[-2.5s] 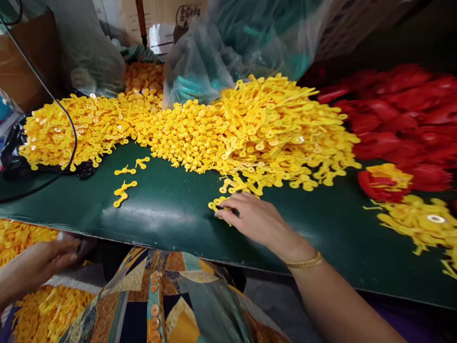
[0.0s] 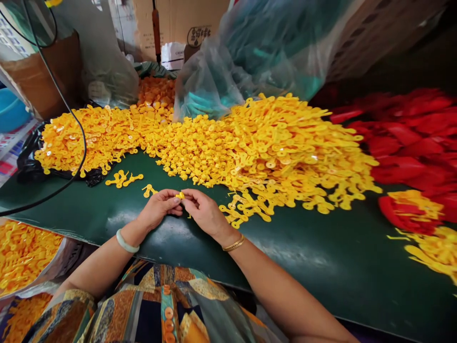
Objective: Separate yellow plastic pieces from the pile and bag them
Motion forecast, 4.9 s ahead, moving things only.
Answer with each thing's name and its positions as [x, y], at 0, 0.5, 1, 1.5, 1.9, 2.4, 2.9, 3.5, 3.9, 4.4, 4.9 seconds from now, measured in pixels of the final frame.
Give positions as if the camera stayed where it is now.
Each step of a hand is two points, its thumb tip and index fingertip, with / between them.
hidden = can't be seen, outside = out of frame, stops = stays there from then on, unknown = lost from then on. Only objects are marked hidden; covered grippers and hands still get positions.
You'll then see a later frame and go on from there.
yellow plastic link with round ends: [187, 204] [188, 205] [186, 205] [186, 204] [185, 204] [184, 203] [179, 196] [182, 205] [181, 205] [178, 217] [181, 205]
yellow plastic link with round ends: [133, 179] [133, 179] [133, 179] [133, 179] [133, 179] [133, 179] [133, 179] [133, 179] [133, 179] [135, 176] [159, 184]
small yellow plastic cap: [179, 195] [176, 196] [176, 196] [175, 195] [177, 196] [178, 196] [176, 193] [178, 196] [179, 198] [174, 208] [180, 196]
left hand: [182, 199]/[181, 196] [177, 196]/[179, 192] [176, 196]/[179, 193] [176, 195]/[179, 193] [177, 196]/[179, 194] [180, 198]/[180, 196] [176, 194]/[180, 193] [180, 198]/[183, 196] [180, 201]/[180, 199] [137, 178]/[140, 174] [159, 186]/[158, 187]
right hand: [185, 199]/[181, 193] [184, 199]/[182, 192] [184, 200]/[179, 194] [184, 200]/[180, 193] [183, 200]/[179, 194] [183, 202]/[176, 192] [182, 199]/[176, 189] [180, 199]/[178, 195] [181, 203]/[180, 196] [172, 208]/[172, 207] [181, 197]/[178, 192]

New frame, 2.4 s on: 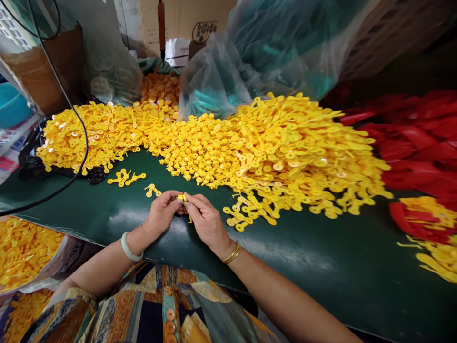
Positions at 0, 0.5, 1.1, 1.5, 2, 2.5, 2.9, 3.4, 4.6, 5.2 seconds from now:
yellow plastic link with round ends: [187, 205] [183, 197] [185, 206] [184, 206] [181, 218] [185, 206] [197, 203] [200, 201] [189, 199] [177, 216]
yellow plastic link with round ends: [136, 178] [136, 178] [136, 178] [136, 178] [137, 175] [162, 185] [186, 208] [189, 205] [182, 207] [172, 226]
small yellow plastic cap: [181, 197] [179, 194] [181, 197] [182, 199] [176, 209] [183, 197] [195, 196] [199, 194] [189, 197] [179, 210]
left hand: [183, 199]/[183, 197] [180, 195]/[183, 194] [183, 199]/[186, 197] [184, 203]/[183, 200] [139, 177]/[142, 173] [162, 187]/[160, 187] [185, 189]/[192, 201] [189, 199]/[193, 192] [185, 201]/[193, 197] [170, 211]/[179, 205]
right hand: [186, 203]/[179, 193] [186, 200]/[179, 190] [183, 200]/[181, 196] [184, 204]/[183, 197] [175, 209]/[175, 207] [185, 198]/[181, 193] [197, 199]/[193, 192] [201, 196]/[197, 189] [190, 201]/[186, 196] [194, 198]/[186, 196]

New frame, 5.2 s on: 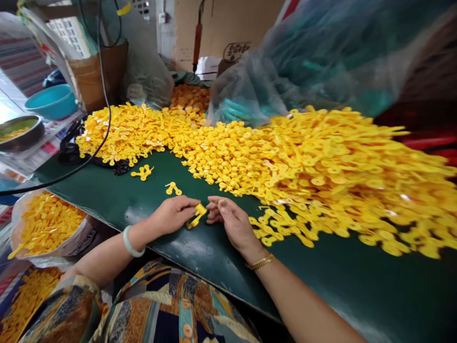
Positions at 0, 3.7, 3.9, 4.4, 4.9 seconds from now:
yellow plastic link with round ends: [142, 172] [142, 172] [145, 168] [159, 183] [196, 210]
left hand: [191, 208]/[200, 204] [161, 174]/[160, 165] [149, 180]/[151, 174] [160, 190]/[159, 183] [191, 206]/[190, 198]
right hand: [218, 198]/[208, 198] [198, 209]/[195, 210] [197, 208]/[193, 209] [200, 208]/[194, 208] [211, 200]/[204, 186]

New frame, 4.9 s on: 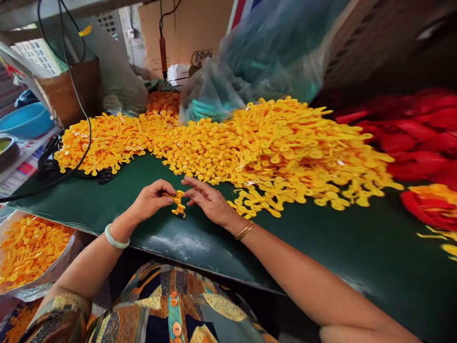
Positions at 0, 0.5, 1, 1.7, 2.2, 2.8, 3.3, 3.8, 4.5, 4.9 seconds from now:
yellow plastic link with round ends: [179, 203] [186, 201] [187, 204] [197, 215] [170, 186] [190, 187] [190, 191] [193, 195] [180, 172] [186, 179]
yellow plastic link with round ends: hidden hidden hidden [228, 205] [215, 204] [200, 200] [205, 200] [204, 198] [204, 196] [208, 193]
left hand: [173, 200]/[172, 193] [179, 191]/[180, 187] [185, 199]/[181, 192] [203, 212]/[205, 209] [176, 188]/[174, 185] [196, 189]/[191, 185] [193, 187]/[197, 184] [195, 190]/[198, 188] [181, 173]/[178, 172] [193, 182]/[190, 182]
right hand: [189, 191]/[182, 180] [184, 212]/[182, 195] [190, 194]/[186, 189] [219, 213]/[217, 218] [215, 199]/[218, 204] [201, 191]/[198, 195] [203, 193]/[201, 188] [201, 194]/[199, 187] [201, 191]/[199, 185] [205, 189]/[202, 183]

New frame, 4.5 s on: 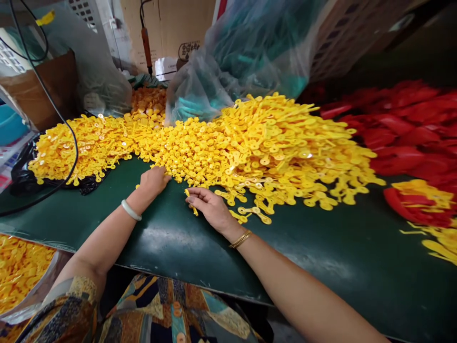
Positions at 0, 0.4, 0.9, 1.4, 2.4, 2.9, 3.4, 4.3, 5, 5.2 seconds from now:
yellow plastic link with round ends: [167, 176] [171, 187] [170, 198] [170, 198] [176, 199] [175, 198] [175, 198] [174, 204] [178, 205] [181, 205]
left hand: [169, 177]/[165, 176] [179, 189]/[177, 188] [179, 195]/[180, 190] [180, 195]/[180, 192] [182, 201]/[183, 200] [182, 202]/[184, 200] [184, 204]/[183, 203] [181, 192]/[186, 193] [183, 196]/[188, 192] [184, 201]/[189, 193]
right hand: [188, 197]/[186, 191] [192, 197]/[189, 189] [189, 201]/[185, 192] [188, 202]/[184, 192] [186, 206]/[179, 194] [187, 209]/[178, 194] [188, 206]/[178, 199] [191, 201]/[188, 191] [188, 202]/[187, 197] [188, 201]/[188, 195]

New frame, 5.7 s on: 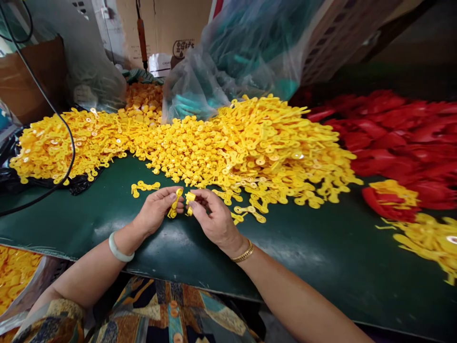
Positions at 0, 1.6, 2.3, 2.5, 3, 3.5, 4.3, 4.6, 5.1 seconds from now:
yellow plastic link with round ends: [138, 189] [138, 189] [139, 193] [155, 207] [165, 220] [158, 212] [158, 216] [159, 217] [160, 221]
small yellow plastic cap: hidden hidden hidden hidden hidden [180, 195] [163, 204] stops
left hand: [180, 194]/[183, 190] [75, 257]/[80, 252] [144, 197]/[142, 190] [164, 210]/[160, 203] [165, 209]/[172, 210] [164, 212]/[166, 199] [165, 209]/[167, 204] [167, 210]/[171, 204] [169, 211]/[175, 209]
right hand: [191, 202]/[189, 193] [207, 189]/[212, 191] [180, 201]/[176, 196] [170, 206]/[163, 198] [176, 206]/[171, 208] [181, 188]/[182, 189] [167, 203]/[164, 202] stops

